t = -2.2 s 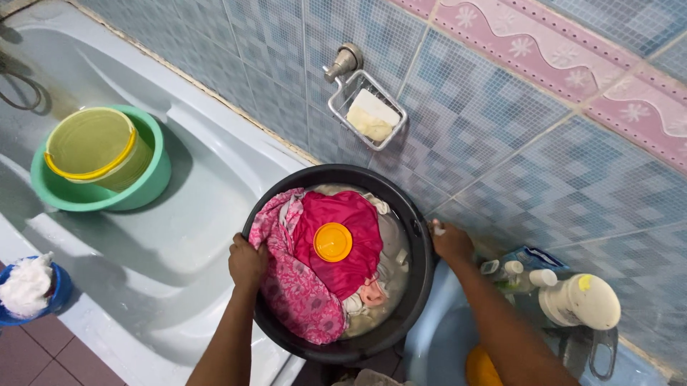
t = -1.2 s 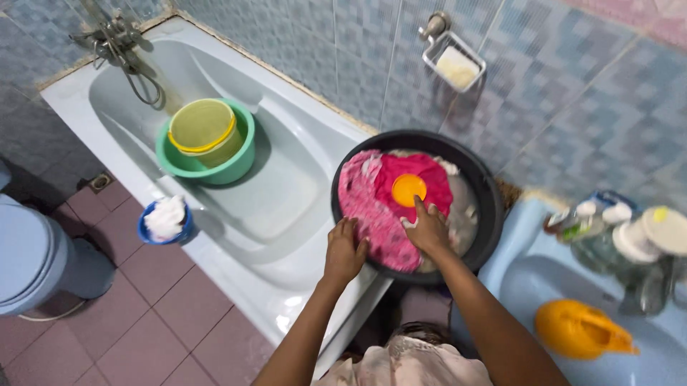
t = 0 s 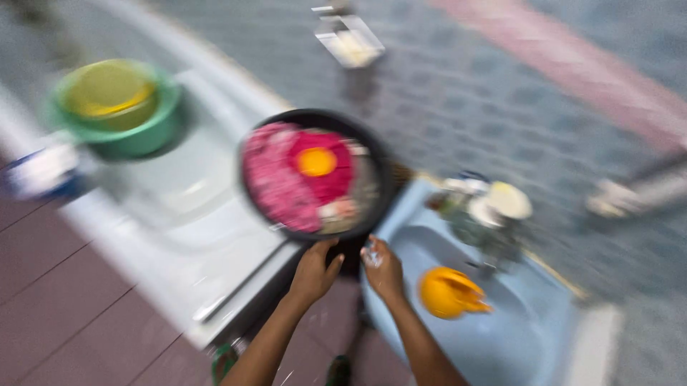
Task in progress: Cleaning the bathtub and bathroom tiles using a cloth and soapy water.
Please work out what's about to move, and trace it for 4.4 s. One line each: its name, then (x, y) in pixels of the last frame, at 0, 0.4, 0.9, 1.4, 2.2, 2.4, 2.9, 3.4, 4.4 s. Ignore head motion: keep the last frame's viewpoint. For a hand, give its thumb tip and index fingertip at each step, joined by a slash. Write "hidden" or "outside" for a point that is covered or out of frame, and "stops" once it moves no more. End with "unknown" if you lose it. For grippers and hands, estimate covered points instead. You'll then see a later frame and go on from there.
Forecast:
yellow plastic bucket: (111, 94) (111, 94) (111, 94) (111, 94) (147, 105) (152, 110) (119, 89) (145, 129) (224, 217)
left hand: (340, 256)/(334, 240) (97, 277)/(86, 266) outside (20, 107)/(20, 102) (126, 125)/(123, 125) (135, 132)/(127, 132) (86, 94)/(87, 92) (95, 109)/(103, 104) (180, 187)/(188, 179)
right hand: (363, 252)/(373, 237) (172, 259)/(182, 235) (75, 183)/(95, 165) (84, 110)/(109, 106) (109, 112)/(130, 112) (116, 126)/(136, 129) (130, 124)/(160, 130) (158, 201)/(186, 202) (265, 258)/(288, 256)

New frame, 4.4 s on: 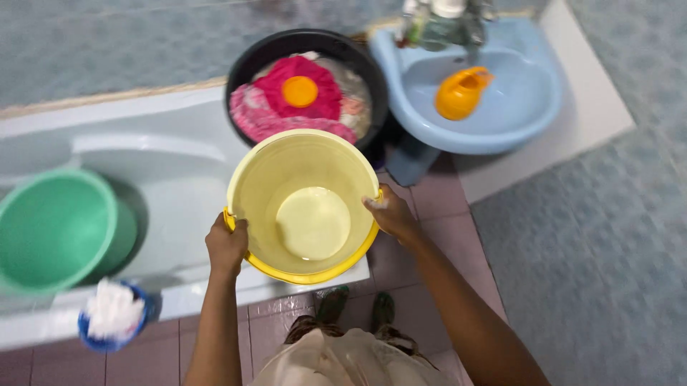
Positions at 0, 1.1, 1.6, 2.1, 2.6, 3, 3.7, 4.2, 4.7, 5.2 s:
yellow plastic bucket: (304, 206) (186, 208) (176, 215) (177, 193) stops
white and pink cloth: (113, 310) (113, 310) (113, 310) (113, 310) (113, 310) (113, 310) (126, 264) (190, 224) (331, 227) (344, 226)
left hand: (241, 221)/(235, 212) (197, 240)/(190, 253) (212, 228)/(205, 234) (323, 145)/(319, 137) (272, 204)/(263, 204) (162, 308)/(160, 317) (154, 299)/(143, 304) (154, 304)/(139, 317) (285, 243)/(266, 242) (320, 226)/(314, 218)
right hand: (362, 203)/(371, 190) (225, 234)/(242, 215) (258, 225)/(272, 210) (337, 145)/(340, 137) (306, 188)/(303, 179) (158, 280)/(147, 270) (126, 252)/(126, 250) (199, 217)/(201, 206) (328, 248)/(334, 232) (341, 252)/(342, 226)

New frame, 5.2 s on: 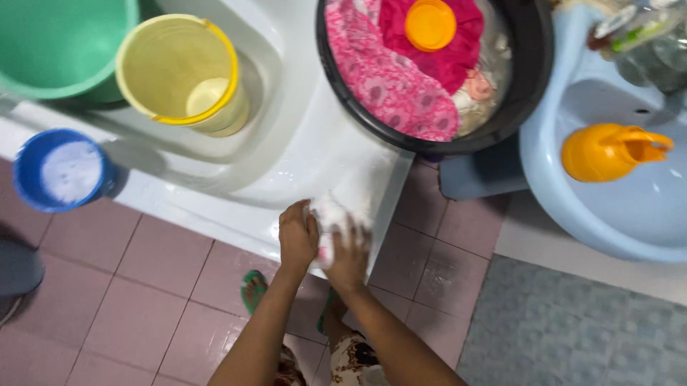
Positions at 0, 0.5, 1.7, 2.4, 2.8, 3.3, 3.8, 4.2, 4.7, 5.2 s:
yellow plastic bucket: (182, 73) (182, 73) (166, 126) (490, 276) (440, 257) (420, 239) (440, 234) stops
white and pink cloth: (337, 223) (348, 224) (327, 209) (318, 207) (318, 207) (318, 207) (318, 207) (324, 220) (356, 209) (397, 164)
left hand: (309, 215)/(307, 201) (244, 151)/(238, 145) (165, 211)/(154, 199) (410, 310)/(402, 292) (395, 262)/(388, 254) (382, 247)/(375, 230) (403, 263)/(400, 249) (298, 233)/(295, 222) (334, 207)/(326, 188) (384, 210)/(373, 186)
right hand: (317, 250)/(335, 223) (323, 232)/(348, 218) (317, 223)/(340, 195) (523, 316)/(533, 304) (460, 286)/(466, 281) (432, 281)/(433, 277) (426, 251)/(432, 238) (323, 238)/(339, 228) (347, 192)/(360, 173) (396, 171)/(413, 156)

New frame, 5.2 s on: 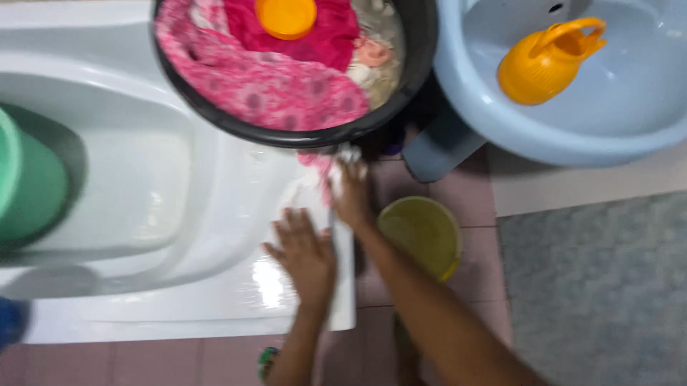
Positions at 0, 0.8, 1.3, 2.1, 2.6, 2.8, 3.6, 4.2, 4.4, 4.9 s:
white and pink cloth: (331, 172) (311, 194) (234, 198) (255, 102) (255, 118) (218, 51) (244, 234) (330, 239) (335, 213) (338, 209)
left hand: (324, 231)/(300, 209) (311, 223)/(279, 212) (219, 242)/(205, 231) (233, 215)/(221, 200) (229, 226)/(226, 206) (225, 220)/(221, 203) (193, 228)/(193, 221) (299, 245)/(285, 228) (311, 250)/(288, 232) (312, 249)/(281, 233)
right hand: (330, 180)/(340, 156) (317, 221)/(310, 191) (230, 225)/(213, 191) (244, 121)/(260, 88) (241, 129)/(244, 99) (222, 68)/(217, 38) (235, 259)/(239, 236) (328, 275)/(340, 246) (338, 229)/(352, 200) (335, 211)/(342, 202)

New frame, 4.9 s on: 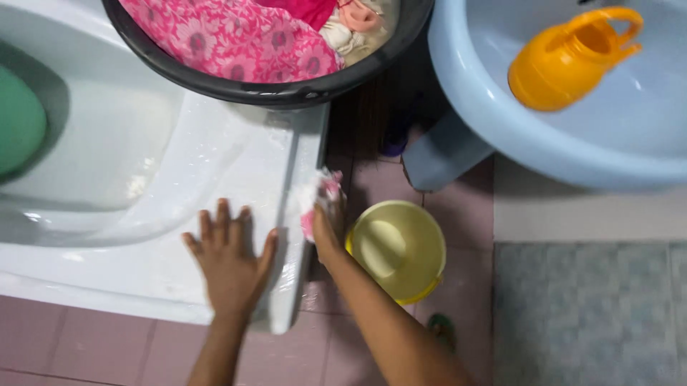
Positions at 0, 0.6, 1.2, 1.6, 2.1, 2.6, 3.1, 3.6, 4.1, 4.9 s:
white and pink cloth: (321, 202) (321, 139) (304, 212) (332, 137) (324, 62) (311, 149) (314, 179) (310, 206) (288, 243) (230, 237)
left hand: (271, 234)/(241, 209) (273, 213)/(235, 187) (289, 253)/(262, 249) (298, 258)/(285, 293) (297, 262)/(270, 301) (294, 262)/(269, 298) (301, 259)/(274, 261) (281, 266)/(281, 250) (257, 287)/(253, 265) (221, 276)/(229, 264)
right hand: (316, 202)/(327, 195) (315, 146)/(324, 137) (303, 200)/(315, 177) (334, 145)/(338, 143) (323, 75)/(317, 68) (312, 166)/(316, 147) (310, 178)/(313, 165) (304, 227)/(304, 226) (281, 269)/(270, 268) (239, 268)/(214, 263)

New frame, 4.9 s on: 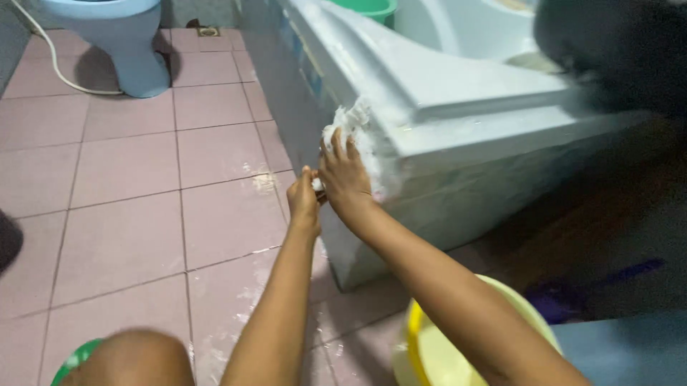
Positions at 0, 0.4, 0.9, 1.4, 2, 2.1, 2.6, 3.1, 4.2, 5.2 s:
white and pink cloth: (357, 150) (366, 247) (361, 216) (391, 118) (422, 148) (370, 109) (353, 156) (323, 119) (358, 231) (326, 82)
left hand: (306, 172)/(319, 176) (322, 211)/(326, 211) (316, 195)/(321, 194) (306, 148)/(315, 148) (314, 48)/(322, 35) (326, 16)/(336, 9) (304, 27)/(313, 24) (284, 74)/(292, 60) (289, 155)/(296, 145) (276, 116)/(282, 110)
right hand: (326, 181)/(323, 151) (349, 270)/(350, 253) (351, 242)/(351, 223) (368, 145)/(365, 118) (356, 152)/(357, 136) (344, 123)/(345, 104) (335, 176)/(330, 163) (303, 140)/(303, 124) (343, 245)/(340, 231) (308, 104)/(305, 85)

